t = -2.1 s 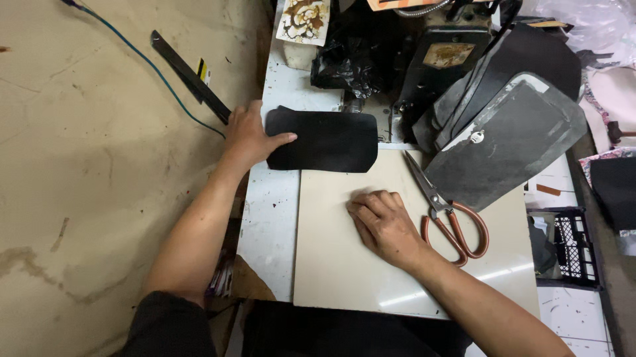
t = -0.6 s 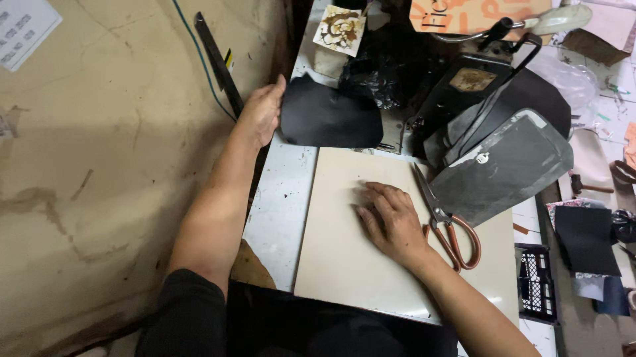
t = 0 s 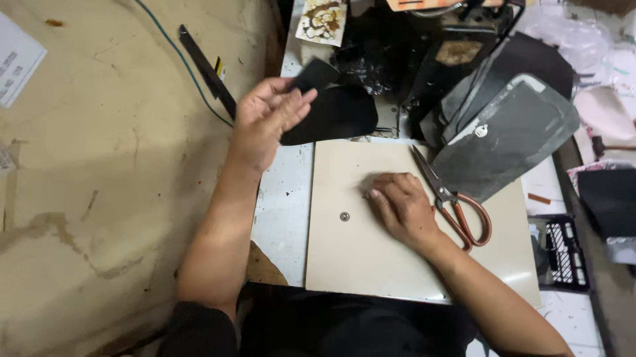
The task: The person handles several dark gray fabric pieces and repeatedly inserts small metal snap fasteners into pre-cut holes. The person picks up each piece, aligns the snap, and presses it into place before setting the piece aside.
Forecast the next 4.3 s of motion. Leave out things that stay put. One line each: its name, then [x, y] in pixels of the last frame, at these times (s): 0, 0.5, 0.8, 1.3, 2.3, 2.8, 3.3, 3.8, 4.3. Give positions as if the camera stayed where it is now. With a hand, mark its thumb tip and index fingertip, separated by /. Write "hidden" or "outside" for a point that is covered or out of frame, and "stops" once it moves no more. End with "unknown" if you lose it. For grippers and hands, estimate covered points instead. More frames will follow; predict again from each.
small black leather square: [314, 78] [377, 117] [395, 123] stops
dark gray leather panel with white-marked edge: [507, 139] [507, 139] [507, 139] [514, 136] [425, 133] [407, 177] [378, 216] [406, 281] [395, 270]
slotted silver washer: [481, 131] [481, 131] [481, 131] [488, 129] hidden hidden [390, 177] [388, 225] [387, 265]
left hand: [300, 99]/[299, 88] [372, 120]/[371, 121] [363, 126]/[355, 115] [429, 127]/[426, 108] [425, 133]/[426, 145] [424, 134]/[424, 152] [385, 162]/[383, 181] [394, 278]/[380, 293] [383, 263]/[384, 280]
right hand: [373, 198]/[373, 196] [418, 173]/[420, 177] [527, 146]/[573, 121] [569, 124]/[583, 126] [420, 154]/[434, 151] [415, 160]/[429, 163] [384, 189]/[402, 179] [406, 294]/[407, 294] [382, 274]/[387, 265]

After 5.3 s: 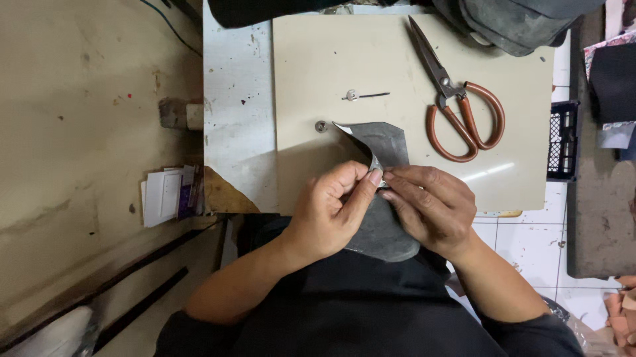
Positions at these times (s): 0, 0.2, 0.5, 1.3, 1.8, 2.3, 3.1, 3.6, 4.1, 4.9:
dark gray leather panel with white-marked edge: [380, 193] [381, 192] [382, 189] [487, 139] [517, 144] [369, 142] [343, 152] [337, 156] [342, 129] [334, 105]
round metal snap: [321, 126] [321, 126] [321, 126] [361, 74] [385, 41] stops
round metal snap: hidden hidden hidden hidden hidden [407, 130] [394, 152] hidden hidden hidden
left hand: [378, 180]/[376, 203] [378, 180]/[376, 204] [379, 181]/[375, 203] [330, 143]/[330, 121] [390, 55]/[395, 39] [372, 165]/[367, 127] [352, 174]/[361, 152] [328, 156]/[331, 138] [336, 134]/[328, 126] [357, 121]/[338, 79]
right hand: [385, 192]/[388, 184] [384, 189]/[387, 189] [384, 207]/[391, 184] [487, 173]/[522, 138] [521, 181]/[557, 141] [412, 154]/[412, 90] [410, 164]/[398, 154] [389, 149]/[386, 144] [378, 142]/[363, 138] [364, 124]/[362, 123]

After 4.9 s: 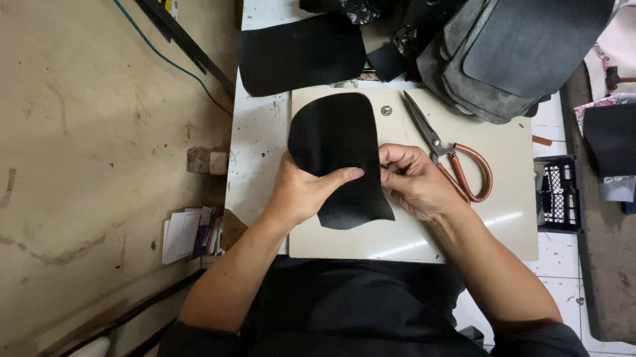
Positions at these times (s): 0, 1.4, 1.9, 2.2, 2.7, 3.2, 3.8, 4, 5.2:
dark gray leather panel with white-marked edge: [340, 161] [246, 80] [299, 40] [297, 46] [299, 52] [299, 52] [299, 52] [299, 52] hidden
dark gray leather panel: [535, 45] [535, 45] [535, 45] [535, 45] [535, 45] outside [419, 180] [394, 162] [299, 53]
left hand: [359, 174]/[344, 140] [238, 86]/[217, 87] [296, 34]/[276, 50] [274, 66]/[255, 54] [246, 107]/[218, 92] [316, 163]/[317, 152] [359, 185]/[340, 130] [341, 185]/[333, 157] [264, 37]/[257, 40]
right hand: [365, 176]/[364, 175] [383, 135]/[378, 125] [374, 145]/[371, 144] [368, 149]/[368, 145] [499, 78]/[559, 29] [573, 66]/[567, 47] [518, 136]/[508, 137] [492, 139]/[483, 140] [413, 159]/[408, 151]

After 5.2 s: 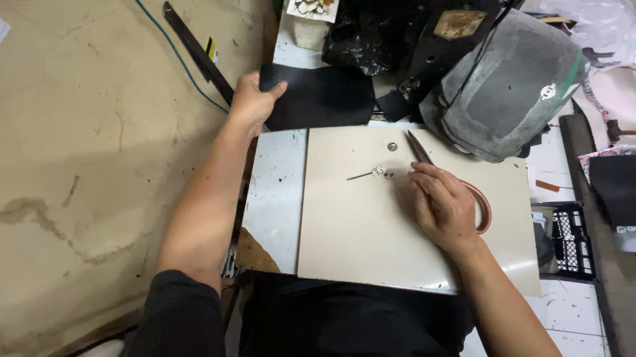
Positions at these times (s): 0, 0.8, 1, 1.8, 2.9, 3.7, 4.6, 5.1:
dark gray leather panel with green stripe: [522, 84] [522, 78] [524, 73] [438, 168] [341, 202] [352, 210] stops
slotted silver washer: [548, 92] [544, 92] [547, 93] [475, 167] [377, 223] hidden hidden [380, 225]
left hand: [290, 84]/[284, 85] [325, 126]/[315, 108] [383, 182]/[383, 168] [357, 177]/[435, 190] [371, 228]/[358, 211] [373, 233]/[363, 220] [374, 234]/[363, 222] [377, 224]/[364, 211]
right hand: [414, 190]/[410, 182] [472, 155]/[495, 115] [481, 143]/[494, 121] [496, 247]/[471, 233] [375, 237]/[380, 222] [374, 241]/[384, 228] [376, 239]/[385, 235] [374, 246]/[385, 225]

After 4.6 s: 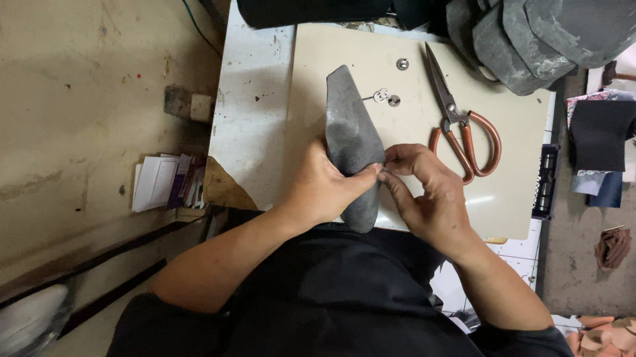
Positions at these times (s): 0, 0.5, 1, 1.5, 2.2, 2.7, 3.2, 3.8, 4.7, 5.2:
dark gray leather panel with green stripe: [354, 147] [354, 143] [354, 149] [353, 157] [354, 157] [359, 157] [359, 152] [360, 149] [384, 194] [357, 192]
round metal snap: hidden hidden hidden hidden hidden hidden hidden hidden [424, 174] [389, 168]
slotted silver washer: hidden [386, 164] hidden hidden [399, 179] [401, 180] [403, 181] [406, 181] hidden hidden
left hand: [373, 174]/[360, 159] [381, 163]/[365, 146] [386, 171]/[369, 160] [381, 185]/[364, 165] [393, 191]/[372, 170] [393, 198]/[373, 177] [388, 197]/[365, 181] [396, 192]/[370, 157] [349, 189]/[357, 138] [349, 175]/[340, 164]
right hand: [376, 181]/[388, 176] [375, 189]/[393, 165] [387, 180]/[390, 168] [396, 180]/[389, 166] [400, 192]/[404, 182] [404, 194]/[407, 189] [404, 194]/[411, 181] [409, 192]/[414, 186] [410, 171]/[410, 175] [385, 196]/[395, 167]

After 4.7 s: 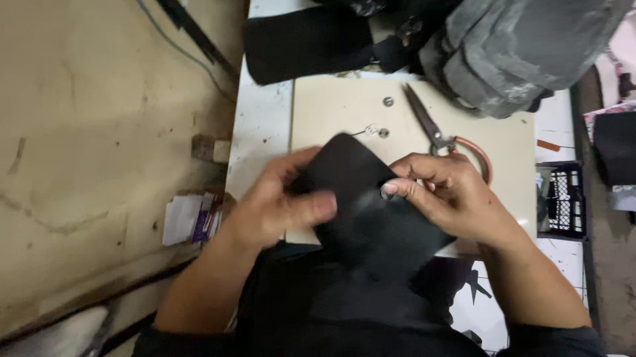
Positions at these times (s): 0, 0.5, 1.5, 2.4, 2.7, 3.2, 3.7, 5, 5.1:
dark gray leather panel with green stripe: [368, 213] [350, 214] [356, 223] [362, 213] [358, 212] [354, 222] [354, 217] [309, 62] [310, 53]
round metal snap: [387, 191] [371, 192] [364, 203] hidden hidden [391, 108] stops
left hand: [333, 209]/[339, 167] [342, 200]/[335, 191] [339, 199]/[342, 172] [368, 199]/[365, 172] [363, 196]/[362, 188] [362, 201]/[355, 208] [354, 198]/[349, 206] [316, 45]/[313, 45] [315, 32]/[311, 32]
right hand: [390, 193]/[393, 196] [375, 216]/[381, 190] [369, 215]/[372, 206] [401, 132]/[400, 131] [385, 121]/[385, 115] [358, 210]/[356, 207] [360, 204]/[358, 195] [402, 121]/[391, 117] [404, 122]/[391, 117]

